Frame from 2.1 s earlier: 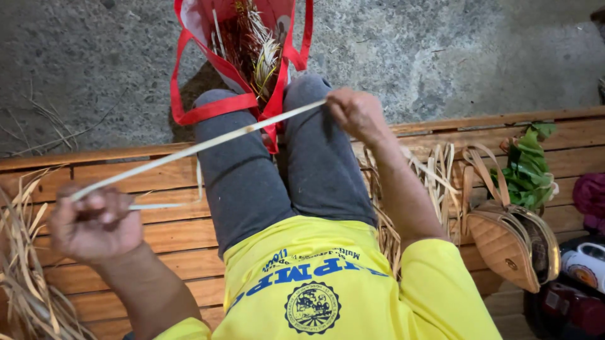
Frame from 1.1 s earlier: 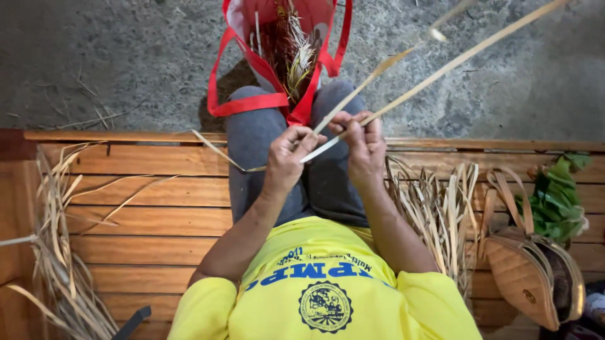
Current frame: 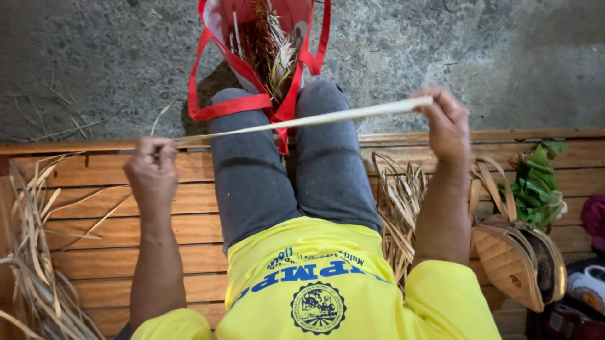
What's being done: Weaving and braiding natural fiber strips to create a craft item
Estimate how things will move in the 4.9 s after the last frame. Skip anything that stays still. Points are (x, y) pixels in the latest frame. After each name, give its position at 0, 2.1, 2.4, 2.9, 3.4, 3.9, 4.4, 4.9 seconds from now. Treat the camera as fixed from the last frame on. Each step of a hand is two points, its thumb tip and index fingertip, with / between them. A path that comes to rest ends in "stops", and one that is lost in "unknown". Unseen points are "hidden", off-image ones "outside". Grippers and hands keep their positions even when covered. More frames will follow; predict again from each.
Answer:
pale dried fiber strip: hidden hidden (231, 170) (287, 176) (209, 140) outside (347, 34) (328, 122)
left hand: (169, 144)/(171, 144) (252, 156)/(273, 150) (305, 191)/(320, 162) (278, 189)/(273, 201) (0, 235)/(8, 225) (228, 129)/(248, 122) (291, 144)/(300, 138) (215, 145)/(220, 147)
right hand: (422, 103)/(418, 100) (440, 210)/(446, 198) (287, 185)/(276, 179) (310, 165)/(302, 165) (401, 87)/(396, 88) (396, 96)/(390, 94) (384, 102)/(382, 99) (452, 93)/(449, 90)

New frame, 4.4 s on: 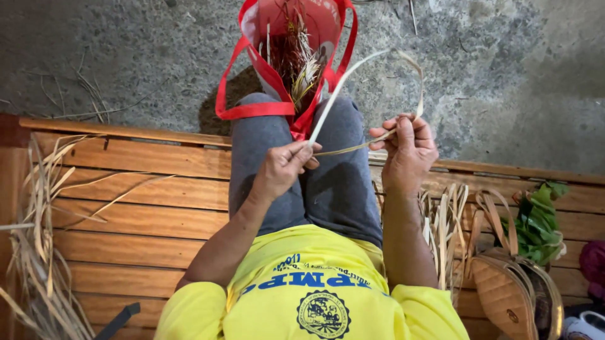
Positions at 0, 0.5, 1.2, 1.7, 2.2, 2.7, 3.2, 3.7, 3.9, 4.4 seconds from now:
red tote bag: (291, 52) (291, 52) (291, 52) (291, 52) (291, 52) (291, 52) (291, 52) (319, 62) (334, 67) (283, 66)
pale dried fiber strip: (378, 54) (347, 134) (336, 167) (332, 190) (326, 174) (383, 209) hidden hidden hidden hidden
left hand: (310, 150)/(319, 145) (237, 141)/(242, 144) (225, 154)/(229, 153) (333, 177)/(334, 157) (314, 160)/(314, 164) (315, 138)/(316, 141) (269, 92)/(244, 67) (314, 150)/(309, 147) (328, 154)/(323, 158) (321, 153)/(313, 151)
right hand: (405, 120)/(403, 117) (467, 121)/(464, 117) (478, 198)/(474, 195) (356, 183)/(373, 158) (342, 188)/(333, 184) (474, 311)/(464, 295) (437, 249)/(447, 237) (331, 85)/(363, 65) (367, 98)/(375, 92) (310, 145)/(309, 146)

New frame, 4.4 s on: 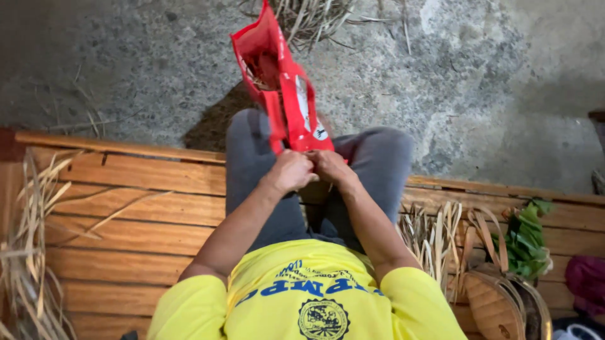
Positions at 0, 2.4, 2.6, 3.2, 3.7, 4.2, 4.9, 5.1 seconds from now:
red tote bag: (282, 90) hidden hidden (301, 34) stops
bundle of long dried fiber strips: hidden (313, 36) (324, 53) (319, 53) (312, 83) (305, 115) (281, 120) (200, 69)
right hand: (307, 165)/(306, 166) (318, 44)/(331, 43) (323, 62)/(330, 62) (337, 46)/(338, 42) (315, 73)/(301, 72) (359, 64)/(353, 66) (460, 38)/(463, 40) outside

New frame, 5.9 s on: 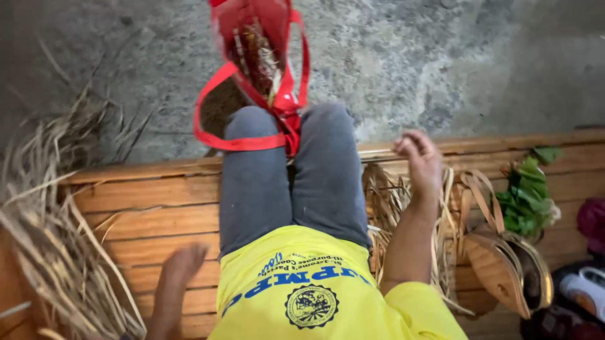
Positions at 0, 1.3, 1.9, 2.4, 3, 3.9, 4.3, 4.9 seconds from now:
red tote bag: (257, 61) (249, 47) (266, 53) (263, 37) (343, 15) (316, 70) (319, 84) (319, 84)
left hand: (208, 249)/(206, 248) (282, 113)/(290, 113) (302, 159)/(302, 161) (314, 159)/(312, 160) (248, 68)/(244, 75) (249, 134)/(248, 129) (230, 120)/(244, 109) (272, 163)/(278, 161)
right hand: (402, 141)/(403, 132) (369, 199)/(365, 192) (275, 62)/(309, 13) (253, 15)/outside (398, 20)/(401, 32) (348, 102)/(356, 122) (417, 166)/(422, 163) (438, 244)/(435, 244)

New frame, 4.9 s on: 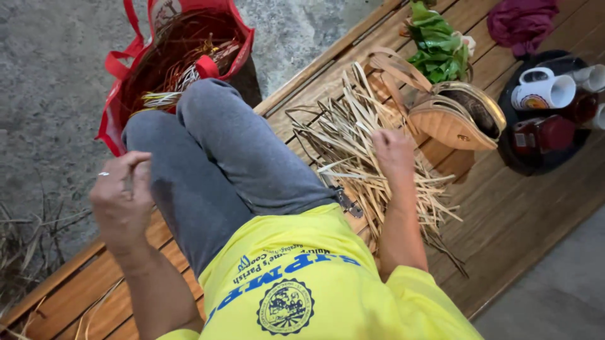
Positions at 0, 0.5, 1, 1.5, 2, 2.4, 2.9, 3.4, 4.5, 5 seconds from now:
pale dried fiber strip: hidden hidden hidden hidden (271, 161) (241, 159) (164, 230) (157, 158) (148, 168) outside
pale dried fiber strip: hidden hidden hidden hidden hidden hidden (275, 186) (256, 132) (175, 168) (146, 216)
left hand: (141, 163)/(147, 157) (211, 166)/(217, 163) (236, 172)/(245, 167) (218, 175)/(226, 168) (267, 171)/(272, 162) (222, 169)/(225, 169) (20, 277)/(36, 260) (173, 179)/(166, 170) (201, 188)/(204, 190) outside
right hand: (371, 135)/(372, 138) (357, 135)/(365, 139) (349, 142)/(349, 139) (361, 137)/(366, 135) (277, 163)/(272, 160) (264, 203)/(264, 185) (268, 221)/(263, 212) (264, 149)/(255, 136) (203, 190)/(199, 188) (215, 208)/(211, 203)

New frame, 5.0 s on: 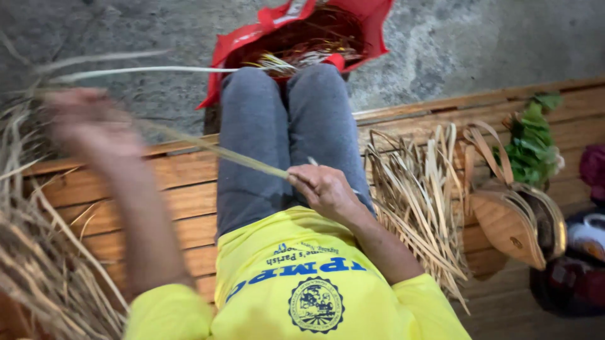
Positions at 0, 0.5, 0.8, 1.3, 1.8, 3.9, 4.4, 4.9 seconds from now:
pale dried fiber strip: (123, 72) (219, 77) (276, 81) (289, 106) (287, 105) (279, 100) (251, 112) (282, 109)
pale dried fiber strip: (227, 154) (257, 131) (275, 117) (284, 101) (283, 100) (286, 124) (287, 115) (260, 122)
pale dried fiber strip: hidden hidden hidden hidden hidden hidden (380, 203) (301, 115)
left hand: (65, 113)/(84, 100) (131, 47)/(142, 51) (269, 132)/(271, 132) (291, 159)/(290, 158) (289, 157)/(286, 154) (288, 156)/(280, 151) (285, 153)/(280, 152) (288, 161)/(275, 160)
right hand: (291, 181)/(287, 174) (445, 176)/(443, 172) (392, 158)/(392, 159) (364, 148)/(374, 148) (380, 140)/(385, 143) (421, 143)/(425, 134) (297, 158)/(296, 157) (293, 163)/(293, 158)

